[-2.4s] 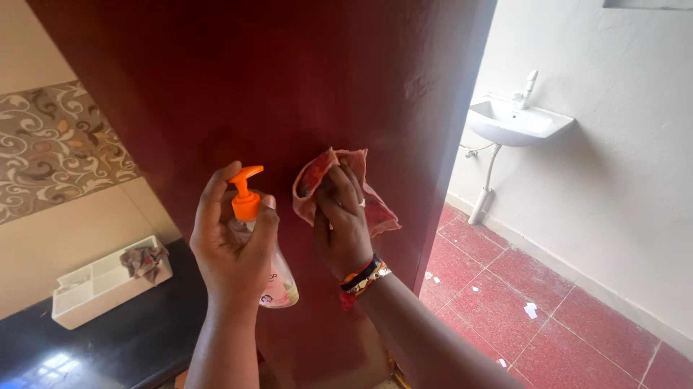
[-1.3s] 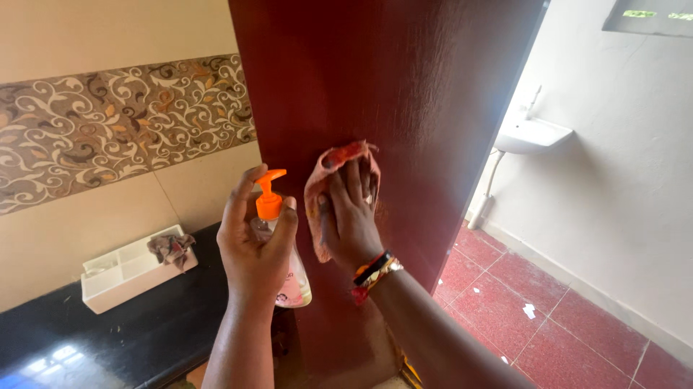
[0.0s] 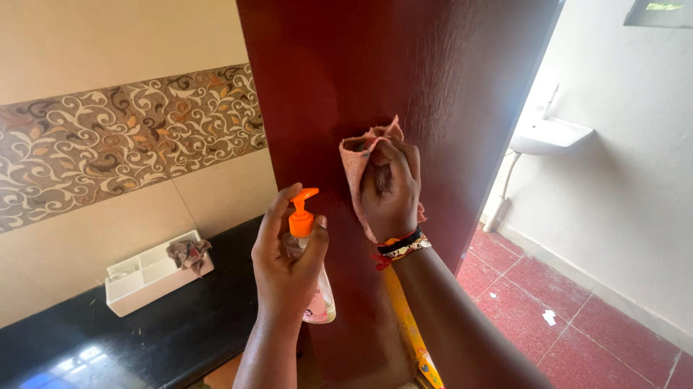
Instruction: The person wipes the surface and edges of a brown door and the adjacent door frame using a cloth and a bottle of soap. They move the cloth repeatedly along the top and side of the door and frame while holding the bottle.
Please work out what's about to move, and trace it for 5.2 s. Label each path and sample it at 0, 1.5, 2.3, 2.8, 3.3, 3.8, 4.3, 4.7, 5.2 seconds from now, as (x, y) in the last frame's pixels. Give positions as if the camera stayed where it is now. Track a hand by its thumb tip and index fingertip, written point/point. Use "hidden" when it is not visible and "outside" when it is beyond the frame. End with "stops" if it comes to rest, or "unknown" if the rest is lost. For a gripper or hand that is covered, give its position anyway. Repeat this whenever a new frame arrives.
clear soap bottle with orange pump: (311, 263) (423, 212) (437, 209) (415, 185) (425, 94) (439, 61) (416, 66) (375, 54) (376, 64)
pink cloth: (377, 173) (438, 126) (430, 131) (434, 57) outside outside outside (458, 40) (450, 59)
left hand: (319, 226)/(299, 190) (428, 171)/(406, 136) (442, 165)/(418, 131) (419, 133)/(384, 104) (452, 44)/outside (457, 18)/outside (436, 15)/outside (390, 12)/outside (395, 30)/outside
right hand: (375, 164)/(376, 141) (430, 155)/(424, 133) (420, 166)/(405, 139) (426, 91)/(412, 53) outside outside (467, 37)/outside (443, 85)/(423, 49) (439, 93)/(427, 56)

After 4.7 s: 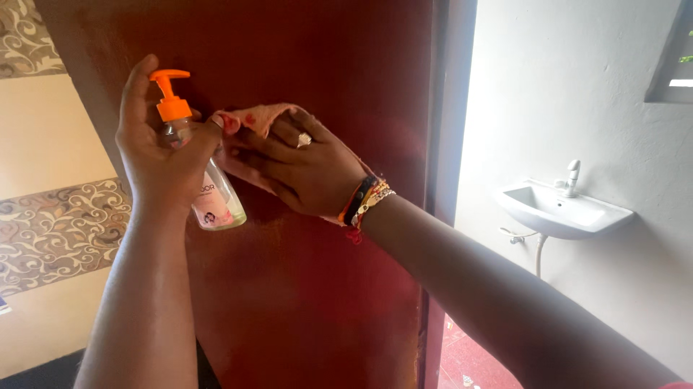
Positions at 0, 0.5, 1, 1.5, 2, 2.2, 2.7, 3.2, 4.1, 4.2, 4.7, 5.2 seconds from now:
clear soap bottle with orange pump: (196, 158) (195, 166) (169, 191) (188, 242) (188, 277) (182, 287) (195, 310) (215, 320) (231, 331) (235, 329) (248, 365) (260, 366)
pink cloth: (273, 146) (276, 161) (279, 180) (307, 198) (281, 257) (272, 299) (259, 294) (275, 305) (300, 352) (304, 340) (315, 370) (316, 366)
left hand: (211, 126)/(154, 65) (216, 140)/(167, 80) (197, 163)/(142, 112) (214, 224)/(178, 175) (211, 261)/(183, 213) (208, 265)/(174, 219) (218, 292)/(187, 248) (237, 303)/(216, 256) (252, 314)/(229, 268) (253, 315)/(233, 271) (273, 352)/(267, 326) (281, 357)/(276, 330)
right hand: (264, 183)/(231, 154) (271, 190)/(250, 159) (276, 203)/(264, 178) (284, 216)/(297, 183) (270, 274)/(269, 247) (262, 304)/(261, 281) (245, 298)/(243, 281) (265, 307)/(269, 294) (294, 349)/(306, 331) (300, 338)/(308, 322) (311, 364)/(320, 355) (311, 360)/(318, 352)

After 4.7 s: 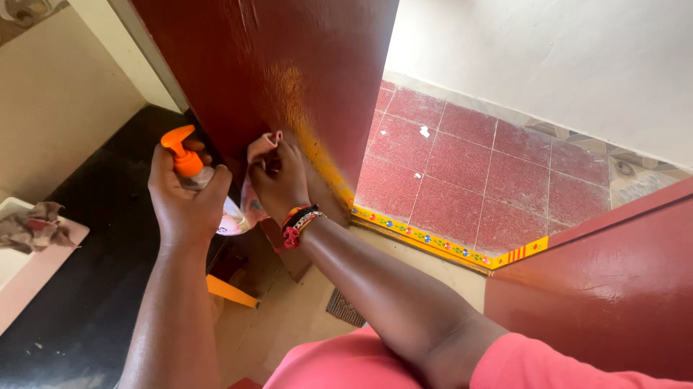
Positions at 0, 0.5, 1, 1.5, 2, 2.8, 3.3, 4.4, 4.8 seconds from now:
clear soap bottle with orange pump: (207, 190) (214, 188) (204, 200) (193, 198) (192, 196) (186, 194) (180, 190) (246, 158) (265, 159)
pink cloth: (263, 168) (265, 163) (275, 190) (260, 190) (249, 187) (239, 160) (223, 139) (273, 109) (282, 93)
left hand: (225, 168)/(200, 148) (229, 171)/(207, 150) (215, 177)/(194, 164) (203, 177)/(182, 164) (204, 174)/(183, 164) (199, 173)/(150, 142) (189, 168)/(119, 130) (243, 131)/(182, 99) (262, 132)/(201, 93)
right hand: (256, 165)/(260, 154) (257, 160)/(260, 151) (274, 178)/(276, 164) (255, 193)/(251, 181) (245, 192)/(243, 178) (229, 169)/(234, 153) (215, 154)/(219, 136) (271, 125)/(262, 107) (275, 118)/(263, 92)

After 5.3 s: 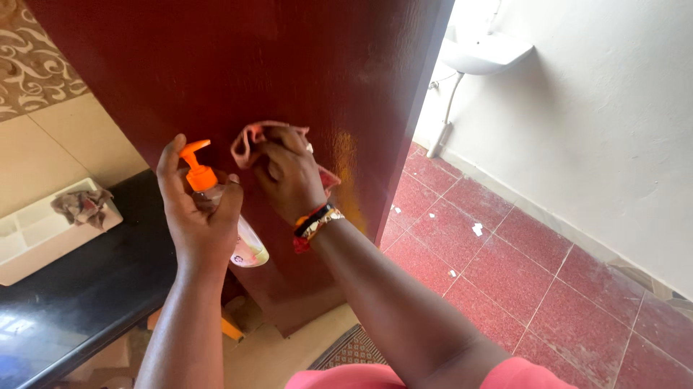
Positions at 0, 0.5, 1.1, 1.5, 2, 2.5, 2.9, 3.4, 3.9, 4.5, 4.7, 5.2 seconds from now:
clear soap bottle with orange pump: (224, 211) (267, 188) (317, 168) (334, 169) (335, 166) (335, 163) (347, 161) (347, 158) (348, 148) (339, 134) (342, 137) (340, 124)
pink cloth: (273, 149) (324, 125) (347, 139) (369, 117) (369, 109) (374, 102) (378, 99) (385, 82) (388, 39) (381, 76) (384, 95) (383, 71)
left hand: (232, 184)/(182, 139) (279, 163)/(239, 115) (328, 144)/(294, 99) (340, 142)/(307, 101) (337, 140)/(301, 100) (343, 136)/(302, 100) (355, 131)/(320, 90) (358, 127)/(318, 88) (368, 117)/(319, 68) (371, 111)/(311, 51) (373, 111)/(319, 49) (367, 93)/(315, 27)
right hand: (257, 163)/(254, 154) (309, 137)/(312, 119) (341, 147)/(340, 130) (356, 128)/(356, 115) (359, 121)/(355, 99) (369, 103)/(370, 79) (377, 98)/(381, 71) (386, 74)/(384, 62) (387, 42)/(384, 26) (373, 85)/(368, 69) (376, 101)/(371, 89) (380, 78)/(374, 66)

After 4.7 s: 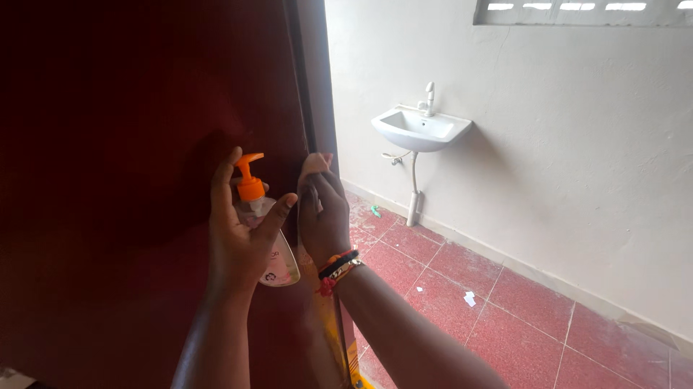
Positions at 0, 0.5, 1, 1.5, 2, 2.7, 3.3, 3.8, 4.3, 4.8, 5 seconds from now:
clear soap bottle with orange pump: (265, 227) (263, 214) (270, 185) (262, 171) (257, 163) (252, 139) (213, 90) (203, 104) (177, 23) (177, 31) (176, 17)
pink cloth: (315, 184) (307, 164) (307, 155) (302, 141) (299, 113) (282, 96) (269, 94) (262, 61) (257, 40) (249, 8) outside
left hand: (294, 200)/(238, 151) (288, 184)/(231, 134) (293, 151)/(240, 100) (291, 135)/(237, 74) (280, 127)/(229, 65) (273, 85)/(217, 9) (233, 26)/outside (217, 40)/outside outside outside outside
right hand: (308, 190)/(302, 180) (304, 170)/(298, 160) (303, 168)/(295, 153) (295, 154)/(293, 135) (292, 131)/(287, 108) (273, 74)/(266, 51) (259, 75)/(253, 38) (247, 17)/outside outside outside outside

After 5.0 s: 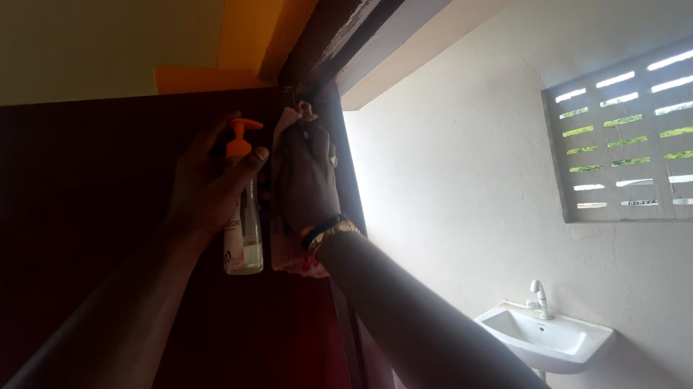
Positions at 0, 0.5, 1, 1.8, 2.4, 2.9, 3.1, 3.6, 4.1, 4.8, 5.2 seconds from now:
clear soap bottle with orange pump: (241, 201) (242, 203) (243, 204) (248, 207) (248, 214) (252, 242) (255, 250) (259, 260) (260, 276) (264, 304) (252, 344)
pink cloth: (297, 186) (292, 168) (297, 170) (302, 201) (303, 227) (308, 241) (313, 249) (322, 264) (322, 280) (325, 307) (318, 318)
left hand: (261, 155)/(241, 117) (263, 154)/(240, 116) (266, 155)/(244, 115) (268, 160)/(242, 118) (269, 177)/(234, 126) (274, 207)/(240, 159) (277, 216)/(242, 168) (280, 228)/(246, 182) (284, 247)/(252, 200) (292, 269)/(258, 228) (280, 306)/(250, 261)
right hand: (283, 151)/(289, 127) (274, 141)/(283, 104) (272, 144)/(283, 106) (276, 183)/(289, 143) (277, 212)/(292, 168) (281, 232)/(297, 188) (286, 238)/(300, 196) (307, 258)/(309, 215) (300, 275)/(309, 237) (293, 308)/(287, 285) (313, 314)/(306, 294)

